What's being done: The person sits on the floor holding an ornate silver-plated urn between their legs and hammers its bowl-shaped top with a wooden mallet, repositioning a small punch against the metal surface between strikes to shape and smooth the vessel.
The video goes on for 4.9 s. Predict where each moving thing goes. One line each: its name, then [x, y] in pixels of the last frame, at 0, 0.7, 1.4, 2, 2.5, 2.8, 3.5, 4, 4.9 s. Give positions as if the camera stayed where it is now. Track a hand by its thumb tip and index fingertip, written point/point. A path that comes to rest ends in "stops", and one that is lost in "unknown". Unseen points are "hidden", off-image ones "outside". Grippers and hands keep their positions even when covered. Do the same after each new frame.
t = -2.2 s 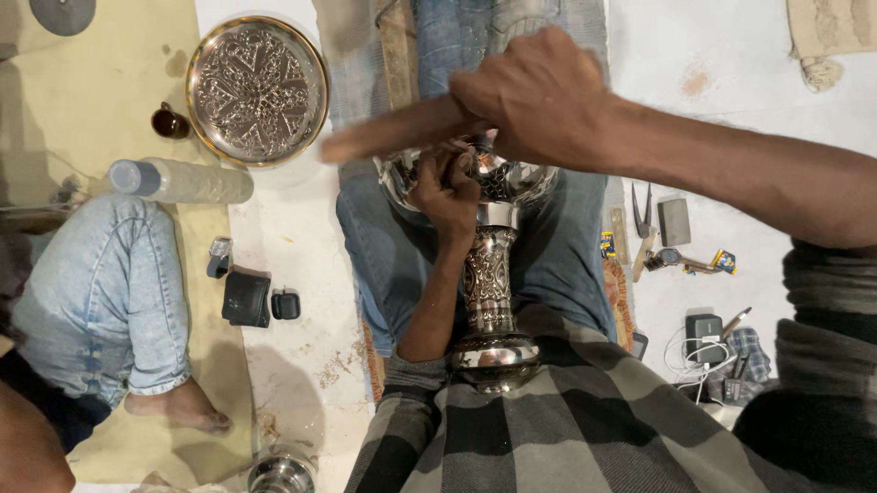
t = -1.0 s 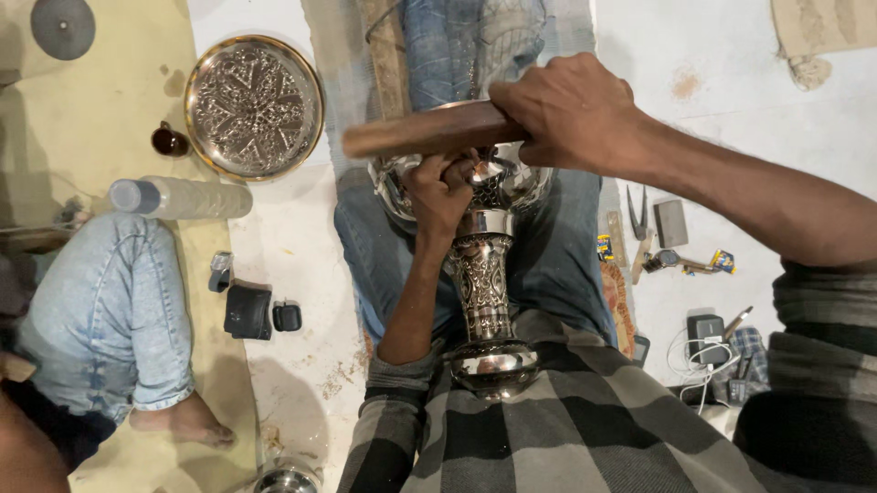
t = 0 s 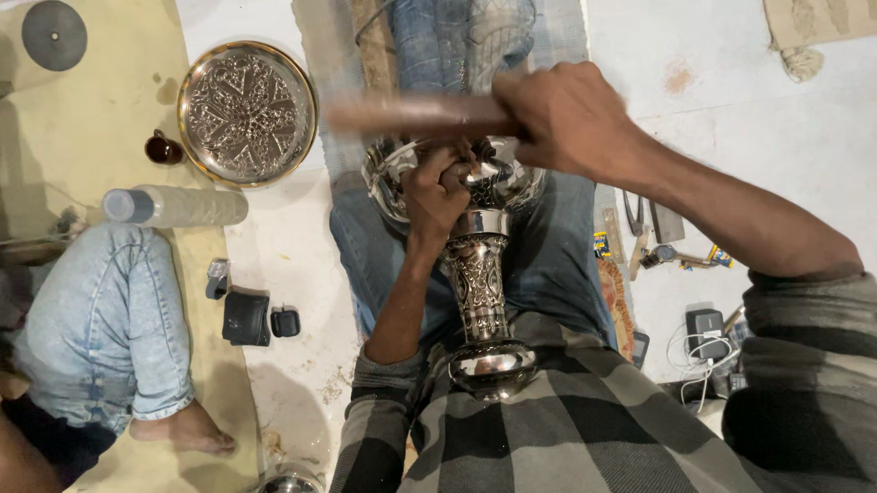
wooden mallet stick: [441, 116] [443, 141] [442, 150] [453, 157] [553, 219] [545, 213] [562, 202] [538, 207] [558, 213]
small metal punch: hidden hidden hidden hidden [490, 149] [500, 168] [507, 192] [502, 201] [461, 174]
left hand: [451, 170]/[468, 153] [454, 173]/[465, 150] [460, 168]/[469, 162] [453, 187]/[461, 166] [481, 161]/[502, 135] [472, 172]/[514, 157] [488, 188]/[517, 191] [483, 198]/[505, 203] [495, 162]/[519, 165]
right hand: [525, 148]/[517, 112] [520, 152]/[512, 116] [517, 160]/[505, 116] [540, 185]/[536, 149] [520, 269]/[534, 253] [516, 261]/[531, 246] [512, 231]/[528, 222] [504, 224]/[524, 214] [504, 225]/[521, 221]

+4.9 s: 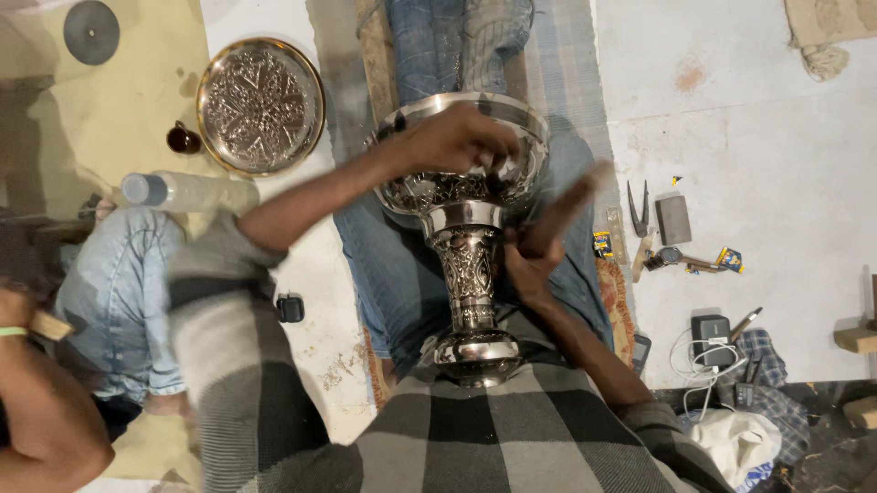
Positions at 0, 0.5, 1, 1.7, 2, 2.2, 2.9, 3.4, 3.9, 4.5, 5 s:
wooden mallet stick: [562, 212] [529, 176] [451, 107] [444, 139] [416, 132] [423, 141] [403, 143] [415, 155] [604, 57] [590, 181] [573, 112]
small metal punch: [464, 169] [441, 154] [454, 152] hidden hidden hidden hidden hidden [362, 168] [467, 131] [494, 132]
left hand: [498, 158]/[521, 161] [450, 159]/[441, 139] [447, 165]/[452, 134] [462, 173]/[459, 146] [459, 176]/[460, 152] [465, 179]/[460, 153] [462, 177]/[440, 143] [463, 179]/[450, 150] [383, 165]/[360, 153] [459, 130]/[480, 102] [480, 139]/[509, 117]
right hand: [507, 222]/[524, 219] [519, 232]/[530, 208] [545, 152]/[537, 121] [506, 146]/[500, 107] [490, 151]/[484, 106] [497, 150]/[487, 110] [485, 159]/[473, 115] [500, 150]/[490, 122] [562, 130]/[568, 129] [558, 243]/[568, 240] [586, 189]/[593, 175]

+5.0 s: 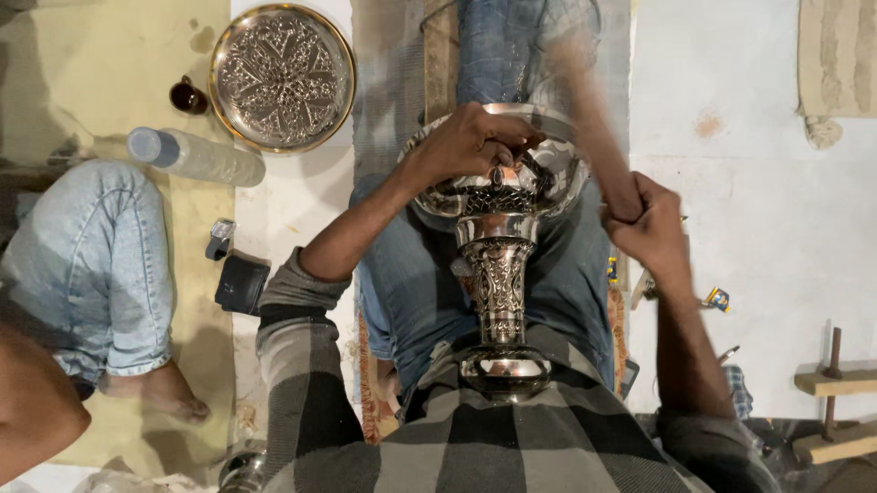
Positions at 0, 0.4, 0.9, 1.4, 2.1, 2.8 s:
wooden mallet stick: [599, 140] [579, 161] [646, 196] [577, 231] [590, 251] [580, 236]
small metal punch: [522, 147] [535, 162] [541, 176] [531, 189] [537, 179] [543, 174]
left hand: [507, 151]/[541, 134] [517, 166]/[545, 158] [515, 170]/[544, 173] [512, 174]/[536, 190] [524, 180]/[542, 189] [527, 178]/[558, 166]
right hand: [599, 215]/[608, 203] [589, 238]/[602, 228] [595, 253]/[610, 243] [563, 295]/[573, 283] [560, 291]/[574, 288] [551, 289]/[570, 284]

